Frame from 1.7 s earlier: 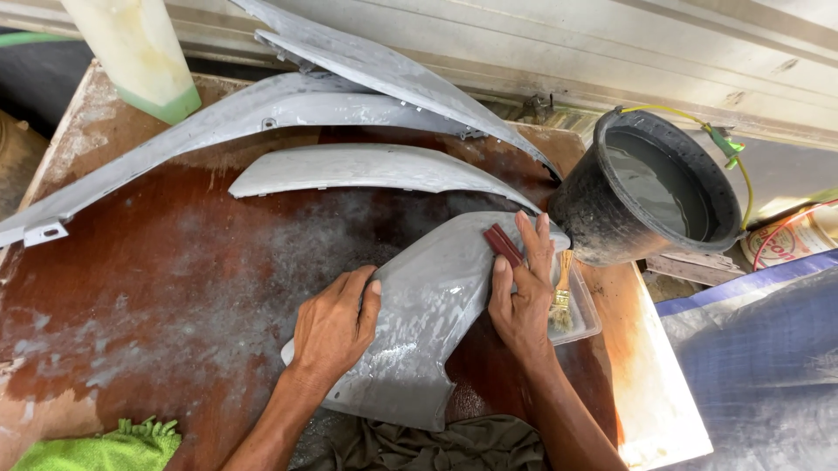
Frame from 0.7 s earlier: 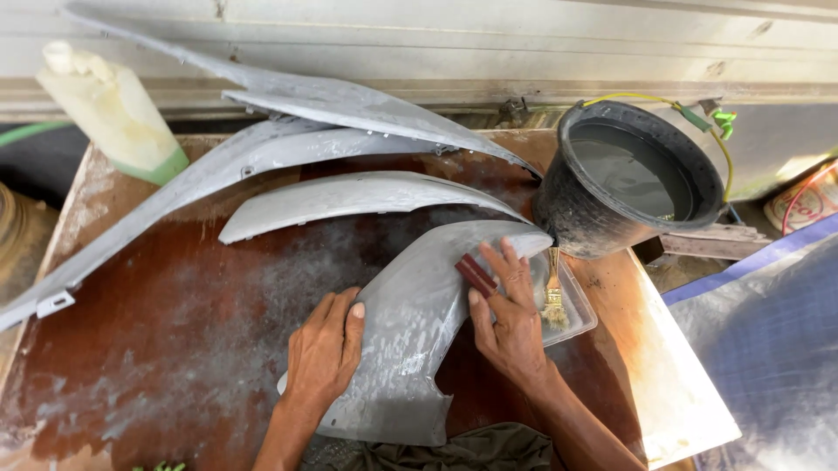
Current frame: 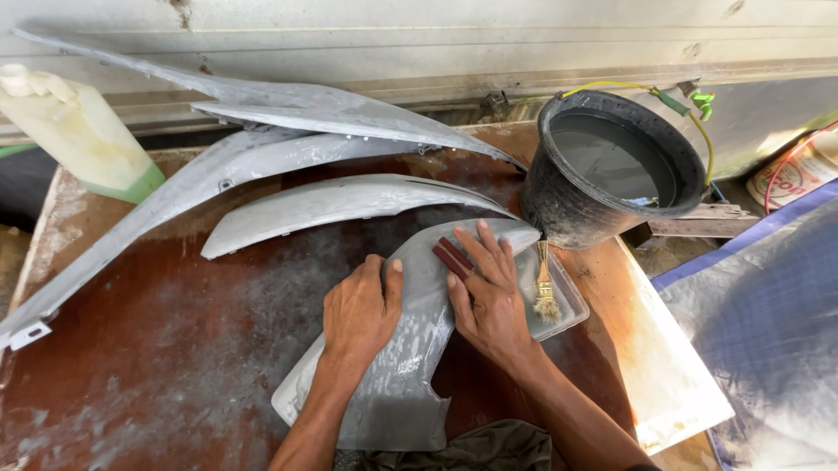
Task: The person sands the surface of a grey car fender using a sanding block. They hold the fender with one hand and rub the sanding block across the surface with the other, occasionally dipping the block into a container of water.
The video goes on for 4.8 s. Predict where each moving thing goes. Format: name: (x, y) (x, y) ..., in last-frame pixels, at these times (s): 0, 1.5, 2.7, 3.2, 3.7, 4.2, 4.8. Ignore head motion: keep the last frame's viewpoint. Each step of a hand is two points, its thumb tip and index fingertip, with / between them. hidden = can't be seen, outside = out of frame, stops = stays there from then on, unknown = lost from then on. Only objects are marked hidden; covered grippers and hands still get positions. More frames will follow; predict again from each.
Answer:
dark red sanding block: (453, 259) (465, 277) (450, 275) (442, 267) (443, 277) (449, 311) (413, 368)
wide grey fender panel: (409, 322) (407, 328) (405, 331) (405, 331) (407, 332) (397, 330) (382, 347)
left hand: (395, 263)/(386, 280) (399, 268)/(386, 279) (396, 269)/(386, 281) (397, 268)/(387, 281) (390, 269)/(385, 284) (385, 270)/(374, 284) (323, 334)/(318, 357)
right hand: (449, 274)/(441, 266) (461, 290)/(459, 300) (445, 292)/(440, 281) (439, 285)/(437, 282) (441, 290)/(433, 274) (443, 324)/(438, 307) (412, 382)/(393, 362)

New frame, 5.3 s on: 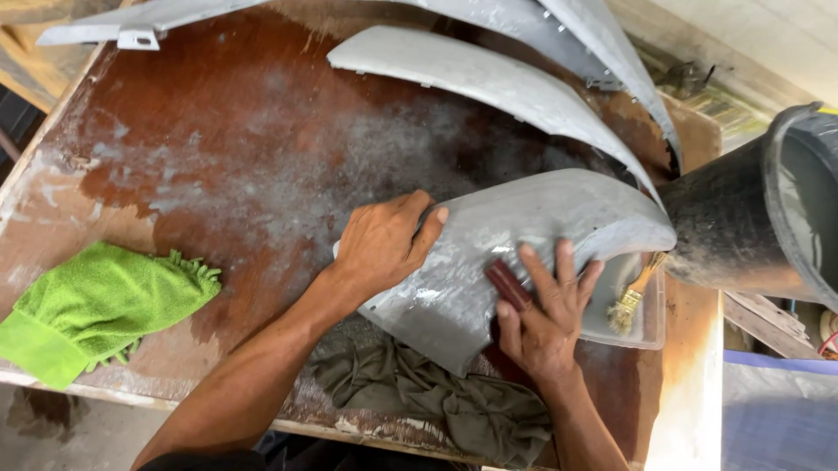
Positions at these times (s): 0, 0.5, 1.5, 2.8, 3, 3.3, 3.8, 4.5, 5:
dark red sanding block: (508, 285) (492, 292) (465, 305) (456, 285) (485, 262) (463, 277) (482, 257) (520, 256) (513, 291)
right hand: (501, 299)/(496, 273) (486, 300)/(479, 294) (462, 318)/(454, 295) (451, 295)/(454, 292) (483, 268)/(472, 243) (461, 287)/(460, 281) (478, 270)/(480, 252) (513, 269)/(508, 253) (512, 316)/(499, 286)

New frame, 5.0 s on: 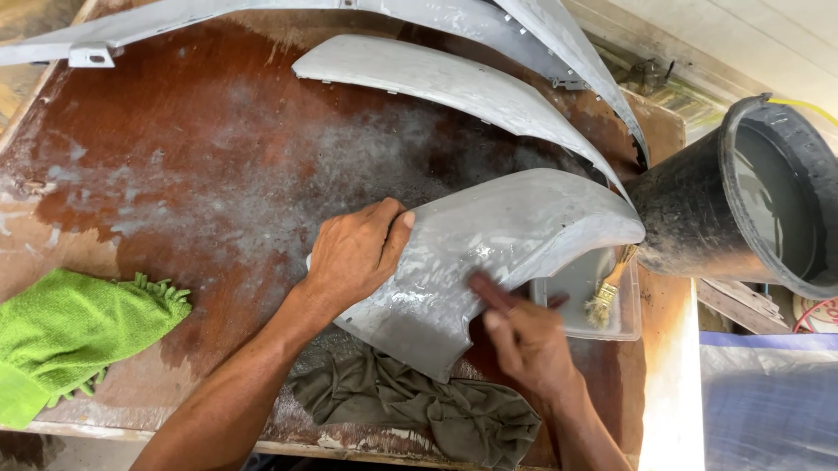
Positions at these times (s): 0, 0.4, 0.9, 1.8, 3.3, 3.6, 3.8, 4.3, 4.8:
dark red sanding block: (491, 292) (527, 272) (494, 301) (519, 295) (451, 294) (453, 299) (457, 295) stops
wide grey fender panel: (458, 259) (462, 252) (466, 248) (463, 229) (467, 221) (463, 223) stops
left hand: (409, 218)/(398, 228) (407, 217)/(398, 226) (406, 212)/(400, 222) (394, 174)/(377, 206) (399, 172)/(391, 197) stops
right hand: (492, 317)/(477, 287) (520, 290)/(500, 270) (489, 318)/(496, 325) (522, 319)/(501, 290) (460, 315)/(447, 304) (465, 320)/(443, 305) (469, 317)/(449, 305) (473, 317)/(450, 304) (474, 310)/(450, 298)

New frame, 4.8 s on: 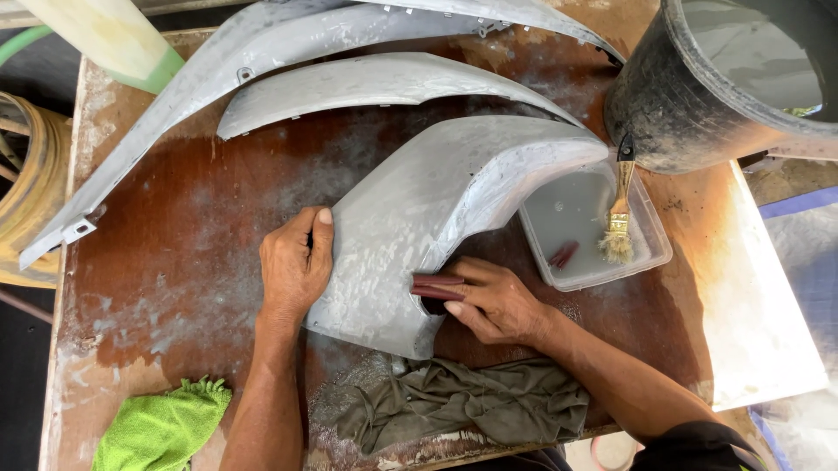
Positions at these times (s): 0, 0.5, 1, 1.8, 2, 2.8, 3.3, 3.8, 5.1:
dark red sanding block: (437, 287) (431, 302) (438, 298) (454, 267) (440, 286) (457, 252) (437, 287) (441, 282) (428, 298)
left hand: (321, 210)/(333, 226) (367, 227)/(341, 185) (419, 245)/(369, 187) (412, 241)/(366, 186) stops
right hand: (454, 303)/(432, 297) (445, 316)/(423, 312) (450, 315)/(428, 309) (460, 282)/(435, 268) (452, 305)/(427, 291) (466, 275)/(441, 248) (449, 307)/(429, 293) (443, 302)/(426, 284) (437, 312)/(421, 298)

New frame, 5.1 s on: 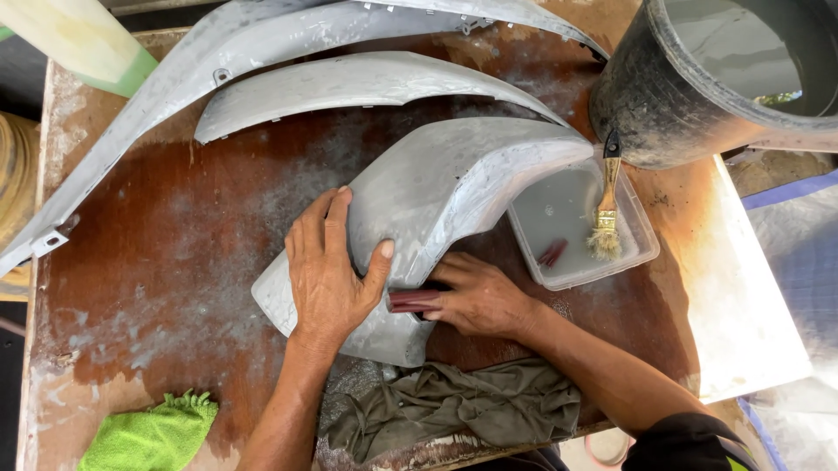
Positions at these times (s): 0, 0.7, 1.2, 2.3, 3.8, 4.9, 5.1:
dark red sanding block: (415, 301) (440, 262) (478, 210) (463, 240) (462, 236) (443, 265) (458, 238)
right hand: (425, 316)/(409, 302) (451, 286)/(425, 258) (486, 240)/(462, 200) (474, 257)/(430, 265) (473, 253)/(437, 244) (453, 285)/(424, 276) (469, 256)/(435, 250)

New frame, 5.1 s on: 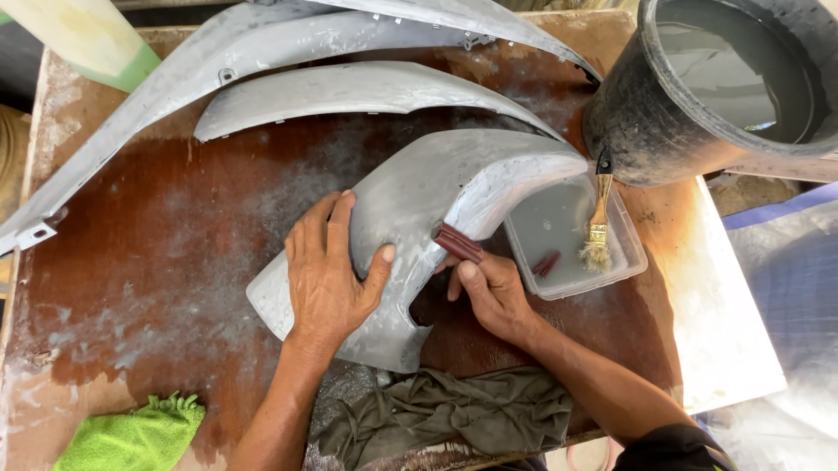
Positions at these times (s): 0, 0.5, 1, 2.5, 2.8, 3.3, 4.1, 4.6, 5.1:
dark red sanding block: (458, 243) (442, 268) (458, 242) (442, 267) (440, 264) (422, 298) (413, 316) (412, 314) (419, 332)
right hand: (468, 262)/(435, 255) (450, 286)/(422, 282) (465, 262)/(438, 254) (449, 289)/(422, 268) (450, 288)/(425, 276) (430, 316)/(411, 312) (427, 327)/(404, 332) (433, 319)/(400, 327) (433, 321)/(414, 341)

